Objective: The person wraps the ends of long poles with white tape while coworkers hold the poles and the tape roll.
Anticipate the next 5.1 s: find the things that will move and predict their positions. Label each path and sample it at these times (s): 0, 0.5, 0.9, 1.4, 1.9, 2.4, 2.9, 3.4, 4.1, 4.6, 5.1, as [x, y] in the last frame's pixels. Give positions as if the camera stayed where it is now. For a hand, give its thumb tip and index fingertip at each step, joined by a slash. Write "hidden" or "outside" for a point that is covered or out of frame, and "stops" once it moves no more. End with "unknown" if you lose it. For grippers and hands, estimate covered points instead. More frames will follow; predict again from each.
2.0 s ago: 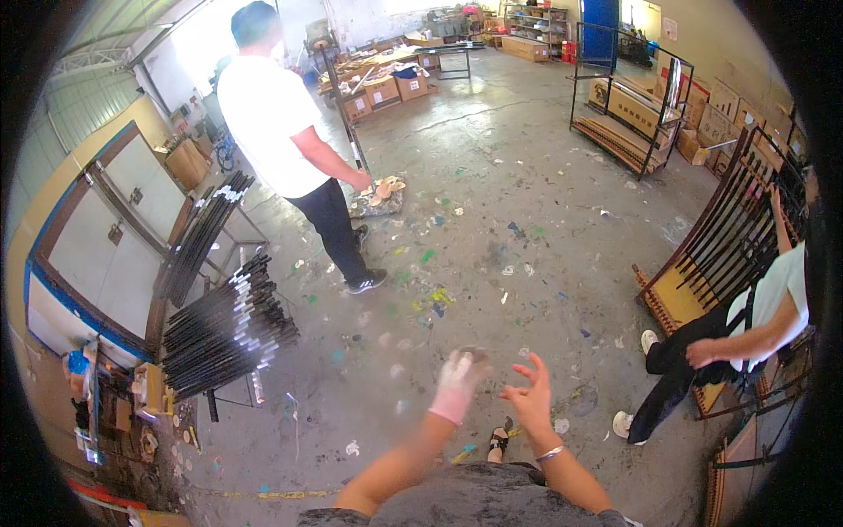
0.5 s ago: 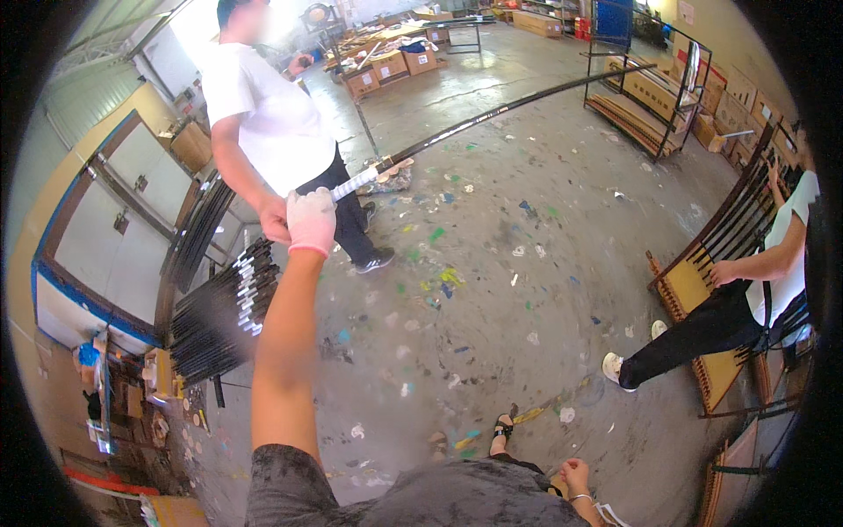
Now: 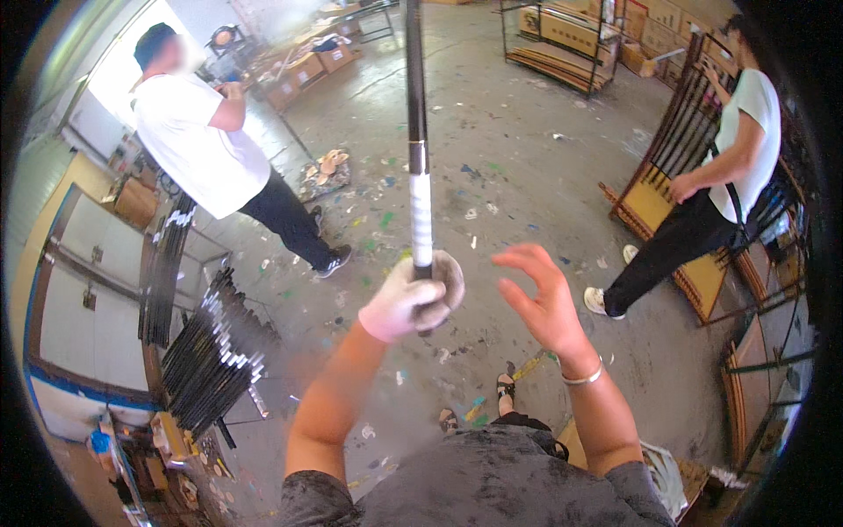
long black pole: [416, 119] [457, 154] [488, 150] [393, 157] [483, 154] [447, 175] [556, 279] [670, 291] hidden hidden hidden
white tape strip: [421, 220] [463, 256] [486, 261] [512, 293] [617, 293] [701, 379] [660, 461] [668, 468] hidden hidden hidden
left hand: [442, 291]/[451, 285] [476, 329]/[487, 320] [509, 329]/[505, 319] [447, 379]/[444, 365] [474, 302]/[487, 299] [470, 260]/[475, 269] [567, 273]/[568, 276] [668, 265]/[674, 265] [491, 361]/[501, 348] [348, 465]/[351, 465] [381, 420]/[381, 419]
right hand: [506, 286]/[505, 263] [493, 299]/[489, 288] [522, 327]/[528, 301] [633, 231]/[624, 243] [744, 353]/[743, 360] [744, 402]/[745, 405] [671, 492]/[674, 492] [678, 515]/[687, 514] [652, 423]/[663, 413] [567, 420]/[569, 426] [533, 346]/[536, 345]

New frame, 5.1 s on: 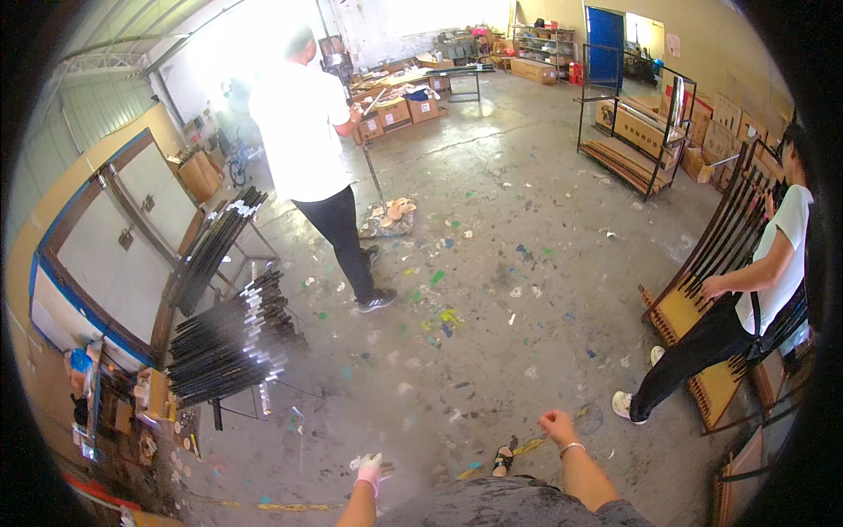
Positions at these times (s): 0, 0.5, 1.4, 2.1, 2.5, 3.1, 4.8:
long black pole: hidden hidden hidden [334, 86] [427, 161] [477, 177] [487, 227]
white tape strip: hidden hidden hidden [328, 122] [374, 196] [431, 224] [541, 327]
left hand: [381, 454]/[380, 455] [378, 489]/[377, 490] [383, 479]/[381, 481] [396, 373]/[385, 362] [363, 251]/[346, 226] [419, 254]/[406, 253] [479, 384]/[484, 374]
right hand: [542, 419]/[544, 420] [566, 493]/[565, 497] [556, 497]/[552, 501] [560, 469]/[556, 472] [559, 481]/[560, 480] [569, 416]/[571, 417] [640, 323]/[645, 319]

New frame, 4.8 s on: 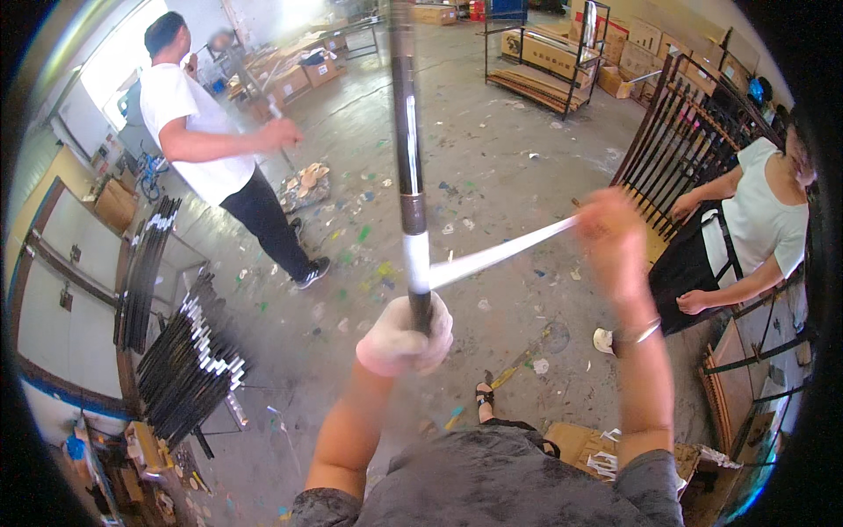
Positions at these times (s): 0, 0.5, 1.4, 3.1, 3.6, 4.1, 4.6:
long black pole: [408, 152] [458, 146] [422, 152] [657, 229] hidden hidden hidden
white tape strip: [494, 253] [581, 253] [645, 348] [654, 448] hidden hidden hidden
left hand: [439, 331]/[443, 318] [463, 271]/[482, 269] [456, 238]/[464, 246] [641, 262]/[645, 272] [357, 419]/[361, 419] [372, 443]/[370, 441] [376, 439]/[385, 441]
right hand: [601, 235]/[605, 230] [691, 304]/[694, 310] [720, 343]/[721, 349] [682, 477]/[706, 459] [568, 446]/[573, 443] [544, 347]/[545, 349] [557, 431]/[557, 434]

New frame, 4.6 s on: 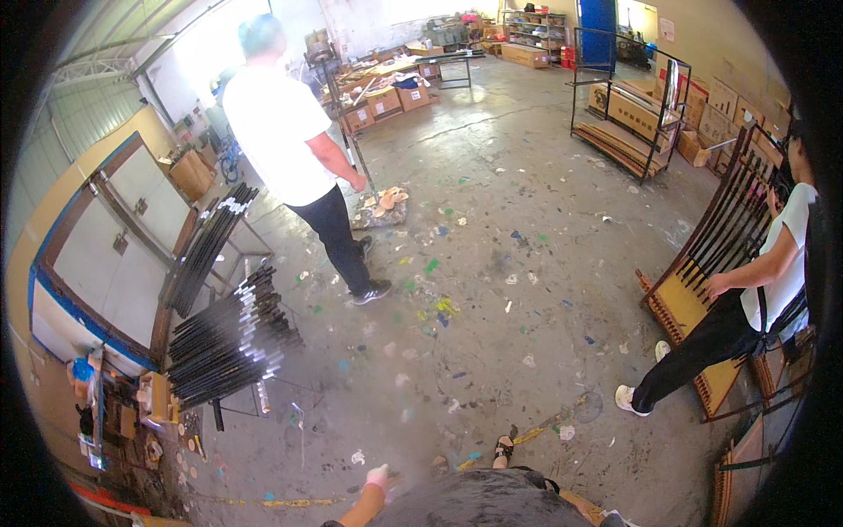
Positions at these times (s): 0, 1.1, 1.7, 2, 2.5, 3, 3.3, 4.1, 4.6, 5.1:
long black pole: hidden [314, 85] [440, 152] [463, 152] [544, 212] [537, 217] [540, 209] [528, 237] [534, 235] [544, 232]
white tape strip: hidden [307, 118] [346, 207] [416, 204] [510, 289] [513, 297] [516, 296] [617, 356] [631, 362] [640, 369]
left hand: [386, 464]/[393, 467] [392, 345]/[382, 326] [327, 234]/[313, 222] [405, 241]/[395, 245] [496, 334]/[501, 329] [508, 346]/[507, 335] [518, 342]/[510, 335] [505, 349]/[522, 350] [515, 333]/[521, 339] [529, 323]/[532, 328]
right hand: [561, 496]/[560, 498] [569, 477]/[567, 481] [569, 478]/[572, 473] [578, 422]/[582, 419] [515, 324]/[514, 317] [530, 347]/[529, 346] [514, 351]/[536, 333] [729, 405]/[729, 412] [743, 430]/[741, 438] [745, 448]/[742, 457]

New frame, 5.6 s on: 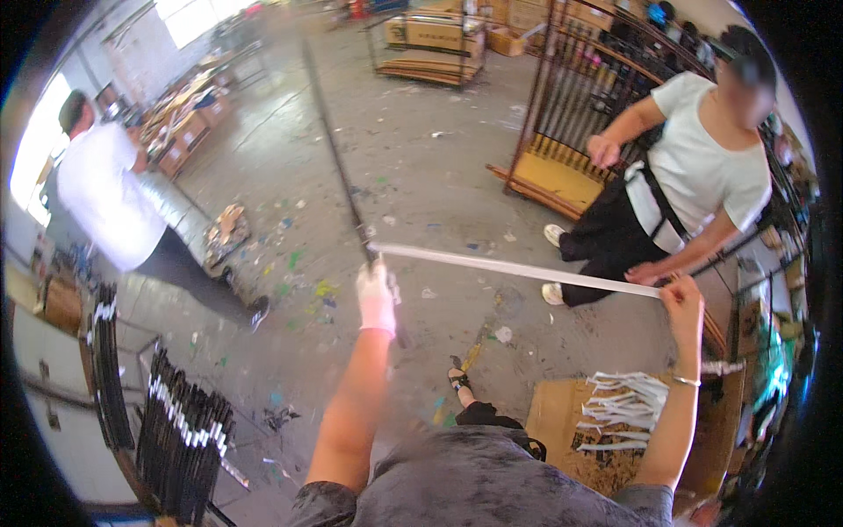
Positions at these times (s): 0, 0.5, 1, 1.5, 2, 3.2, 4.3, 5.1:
long black pole: [346, 187] [439, 260] [555, 232] [565, 167] hidden hidden hidden hidden
white tape strip: [520, 269] [623, 385] [649, 381] [641, 375] hidden hidden hidden hidden
long black pole: hidden hidden hidden hidden hidden [121, 164] [242, 142] [332, 137]
white tape strip: hidden hidden hidden hidden hidden [136, 192] [207, 239] [343, 230]
left hand: [380, 262]/[383, 270] [450, 251]/[451, 255] [548, 217]/[551, 211] [517, 261]/[522, 270] [346, 420]/[346, 413] [348, 401]/[347, 397] [206, 269]/[192, 266] [346, 281]/[347, 266]
right hand: [665, 293]/[670, 295] [681, 409]/[688, 412] [681, 414]/[696, 407] [680, 396]/[700, 380] [549, 360]/[558, 350] [530, 386]/[536, 393] [531, 360]/[535, 359] [358, 266]/[357, 262]

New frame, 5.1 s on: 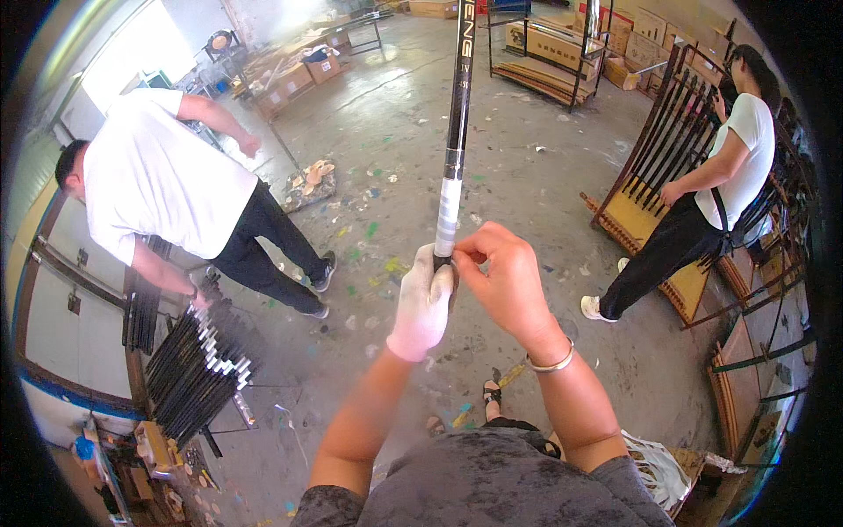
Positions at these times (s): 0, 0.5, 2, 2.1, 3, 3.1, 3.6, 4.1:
long black pole: [457, 125] [441, 134] [434, 141] [437, 140] [486, 267] [524, 261] [636, 282] [656, 266]
white tape strip: [448, 217] [447, 228] [583, 251] [586, 253] [647, 440] [662, 450] stops
left hand: [445, 267]/[450, 254] [469, 283]/[463, 276] [442, 248]/[459, 256] [446, 247]/[458, 254] [503, 267]/[508, 277] [542, 263]/[544, 269] [635, 272]/[640, 276] [659, 252]/[670, 259]
right hand: [465, 258]/[466, 254] [500, 287]/[504, 263] [715, 298]/[719, 312] [715, 302]/[719, 315] [674, 472]/[679, 477] [676, 485]/[681, 491] [680, 493]/[693, 493] [678, 500]/[695, 498]

